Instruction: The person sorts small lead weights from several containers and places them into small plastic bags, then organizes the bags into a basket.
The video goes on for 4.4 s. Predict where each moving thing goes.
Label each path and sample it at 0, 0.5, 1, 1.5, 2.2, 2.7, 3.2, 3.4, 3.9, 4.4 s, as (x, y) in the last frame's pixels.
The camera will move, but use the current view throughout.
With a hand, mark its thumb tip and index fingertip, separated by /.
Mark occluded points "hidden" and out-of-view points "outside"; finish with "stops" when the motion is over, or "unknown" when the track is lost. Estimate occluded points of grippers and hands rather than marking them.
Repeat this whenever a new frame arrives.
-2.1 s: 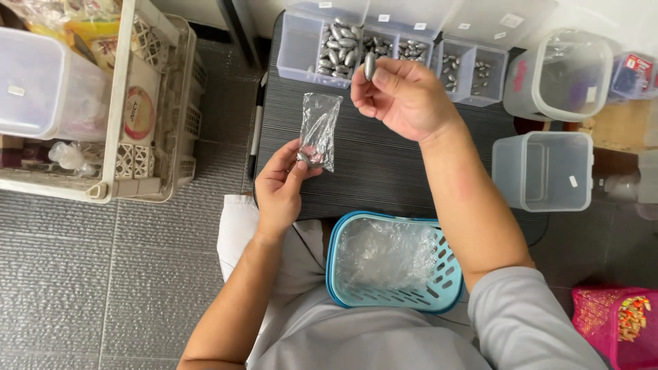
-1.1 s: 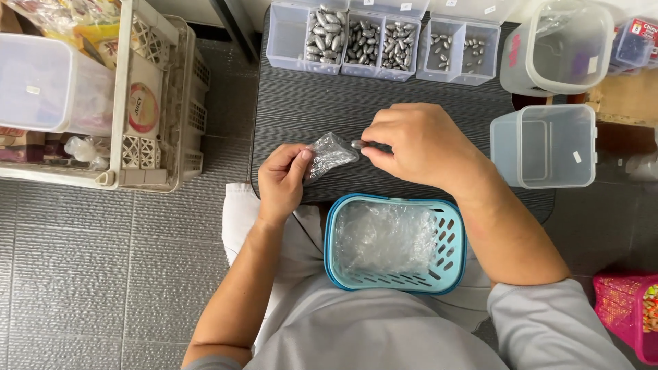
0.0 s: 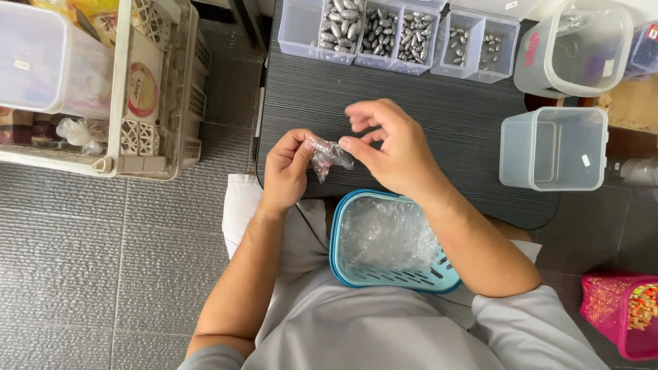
small clear plastic bag: (329, 157) (330, 164) (314, 134) (315, 138) (313, 134) (307, 131) (335, 155) (329, 155) (338, 176) (337, 176)
oval lead weight: hidden hidden hidden hidden (389, 131) (386, 156) (411, 159) (390, 162) hidden hidden
left hand: (311, 139)/(319, 142) (318, 153)/(326, 136) (330, 159)/(335, 159) (328, 155)/(334, 151) (334, 150)/(340, 153) (331, 148)/(338, 153) (342, 160)/(341, 161) (339, 159)/(341, 158) (345, 165)/(343, 160) (345, 162)/(344, 161)
right hand: (344, 150)/(347, 122) (351, 146)/(343, 155) (326, 83)/(322, 74) (313, 47)/(309, 34) (407, 103)/(369, 95) (436, 123)/(367, 119) (391, 167)/(386, 158) (382, 167)/(376, 169) (347, 169)/(343, 175) (346, 166)/(348, 174)

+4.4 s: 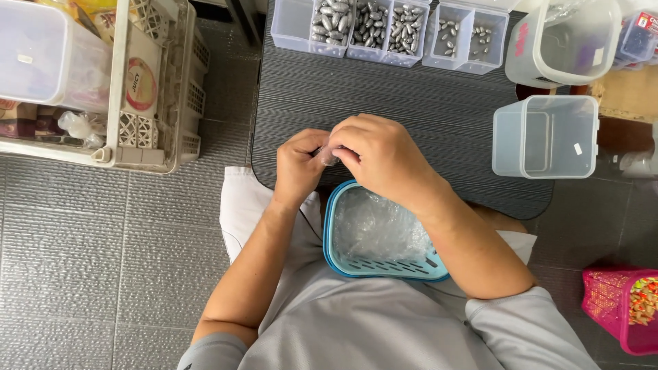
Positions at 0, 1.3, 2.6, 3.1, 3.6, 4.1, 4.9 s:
small clear plastic bag: (328, 156) (619, 25) hidden hidden hidden hidden hidden
small clear plastic bag: hidden hidden hidden hidden hidden (423, 211) (396, 190)
left hand: (338, 144)/(337, 144) (323, 147)/(326, 142) (324, 148)/(326, 148) (375, 197)/(379, 193) (379, 218)/(383, 212) (386, 212)/(391, 196) (387, 195)/(380, 204)
right hand: (335, 143)/(336, 149) (612, 18)/(606, 22) unknown

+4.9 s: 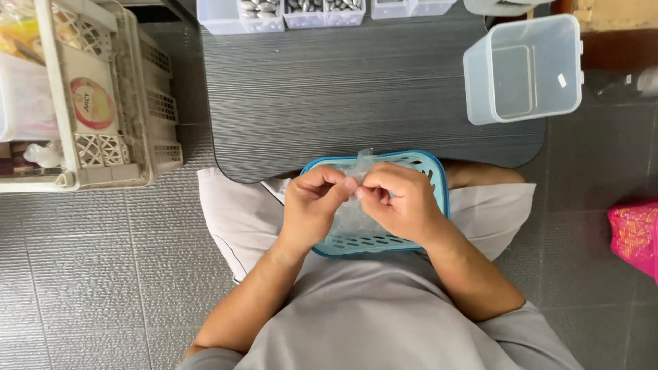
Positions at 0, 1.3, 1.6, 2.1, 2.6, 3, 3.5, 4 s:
small clear plastic bag: (360, 175) (263, 68) (262, 69) (240, 65) (236, 69) (240, 70) (239, 75) (238, 76)
oval lead weight: hidden hidden outside (262, 89) hidden hidden hidden hidden
oval lead weight: hidden hidden hidden hidden outside (252, 68) hidden hidden
left hand: (354, 181)/(349, 192) (249, 99)/(250, 83) (248, 99)/(248, 82) (250, 91)/(247, 78) (247, 95)/(242, 76) stops
right hand: (360, 182)/(368, 199) outside outside (258, 91)/(261, 87) (269, 6)/outside (258, 65)/(258, 61) (252, 52)/(248, 46) (253, 5)/(260, 2)

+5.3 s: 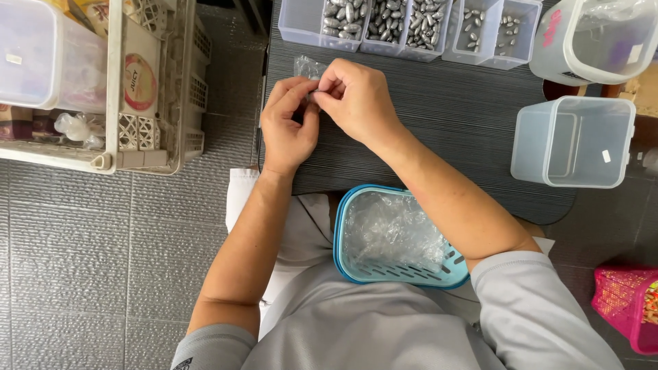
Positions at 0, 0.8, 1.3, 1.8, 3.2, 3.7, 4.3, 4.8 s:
small clear plastic bag: (307, 76) (354, 155) (431, 195) (446, 233) (577, 19) hidden hidden hidden
left hand: (312, 106)/(318, 86) (356, 162)/(339, 100) (430, 219)/(404, 244) (449, 255)/(422, 263) (377, 245)/(384, 238) (376, 228)/(385, 224) (397, 239)/(403, 228) (386, 237)/(385, 226)
right hand: (319, 97)/(327, 94) (357, 129)/(368, 157) (406, 219)/(393, 194) (458, 245)/(443, 237) outside/(576, 12) (534, 160)/(538, 156) (416, 236)/(419, 246) (416, 244)/(421, 244)

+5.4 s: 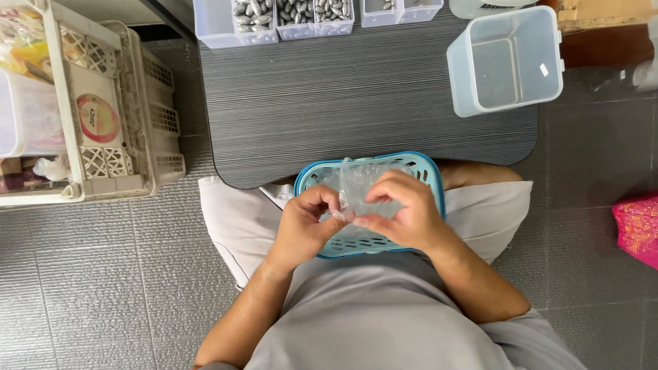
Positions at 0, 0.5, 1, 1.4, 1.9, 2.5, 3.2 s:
small clear plastic bag: (352, 190) (342, 199) (345, 201) (354, 207) (303, 140) (248, 78) hidden
left hand: (354, 217)/(339, 215) (334, 195)/(324, 201) (345, 199)/(342, 202) (340, 199)/(356, 209) (285, 159)/(294, 142) (239, 98)/(236, 88) (252, 89)/(252, 78)
right hand: (355, 208)/(370, 204) (354, 193)/(363, 208) (348, 195)/(359, 209) (361, 191)/(367, 207) (322, 147)/(319, 145) outside (262, 98)/(263, 94)

